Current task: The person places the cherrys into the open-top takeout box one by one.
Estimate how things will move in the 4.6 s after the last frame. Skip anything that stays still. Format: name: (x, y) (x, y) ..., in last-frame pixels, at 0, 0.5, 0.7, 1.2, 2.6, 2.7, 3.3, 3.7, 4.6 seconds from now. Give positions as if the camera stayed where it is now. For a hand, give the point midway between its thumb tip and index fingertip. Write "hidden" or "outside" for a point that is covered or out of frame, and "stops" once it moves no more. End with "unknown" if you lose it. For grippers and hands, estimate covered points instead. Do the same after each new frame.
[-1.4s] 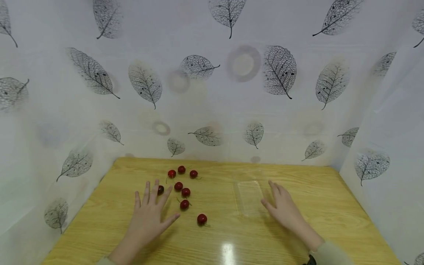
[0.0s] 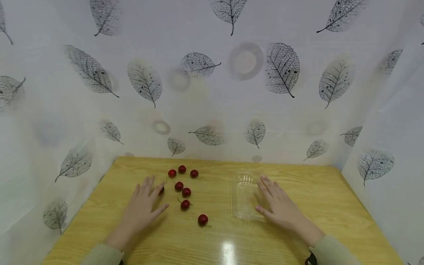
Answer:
red cherry: (162, 190) (162, 190) (162, 190) (162, 190) (160, 189) (160, 189) (157, 188) (160, 183) (198, 181)
left hand: (165, 194) (151, 185) (149, 185) (153, 187) (158, 191) (158, 190) (156, 189) (159, 183) (197, 182)

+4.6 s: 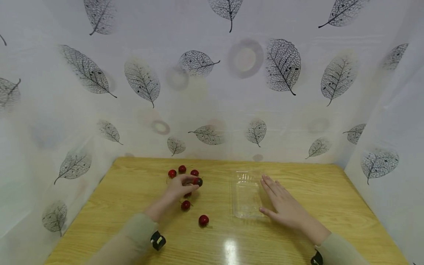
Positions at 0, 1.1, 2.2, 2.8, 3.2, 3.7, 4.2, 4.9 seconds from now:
red cherry: (198, 182) (239, 189) (250, 209) stops
left hand: (198, 182) (239, 191) (241, 193) (225, 184) (207, 173) (182, 163) (168, 164) (165, 169)

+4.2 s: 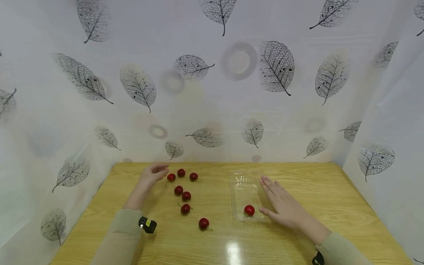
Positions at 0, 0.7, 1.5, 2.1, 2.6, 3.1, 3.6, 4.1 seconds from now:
red cherry: (171, 177) (171, 177) (173, 177) (171, 175) (178, 170) (200, 173) (224, 182) (239, 189)
left hand: (167, 168) (164, 173) (172, 176) (171, 174) (178, 169) (201, 172) (225, 181) (241, 189)

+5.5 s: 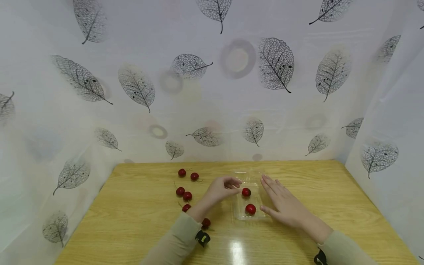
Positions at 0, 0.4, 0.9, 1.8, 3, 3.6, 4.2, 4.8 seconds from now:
red cherry: (182, 173) (182, 173) (182, 173) (182, 173) (182, 173) (182, 172) (181, 171) (190, 167)
left hand: (240, 188) (227, 177) (204, 166) (179, 164) (180, 172) (181, 172) (181, 172) (190, 167)

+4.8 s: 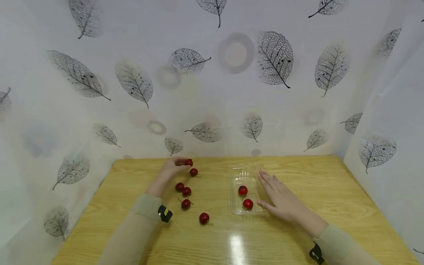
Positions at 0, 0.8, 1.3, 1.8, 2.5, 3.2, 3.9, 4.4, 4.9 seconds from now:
red cherry: (189, 163) (228, 171) (242, 183) (242, 201) stops
left hand: (189, 163) (229, 173) (243, 185) (244, 189) (235, 178) (204, 160) (192, 169) (194, 172) (197, 170)

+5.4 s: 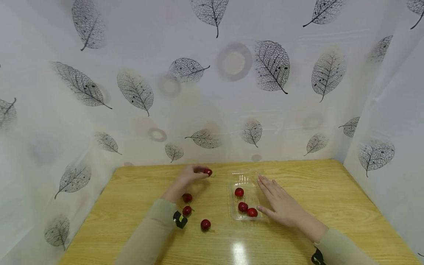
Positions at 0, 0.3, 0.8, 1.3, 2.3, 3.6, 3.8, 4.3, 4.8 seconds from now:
red cherry: (208, 172) (220, 173) (238, 182) (243, 191) (241, 195) stops
left hand: (209, 173) (220, 173) (239, 184) (244, 192) (231, 180) (181, 182) (178, 185) (179, 190) (182, 192)

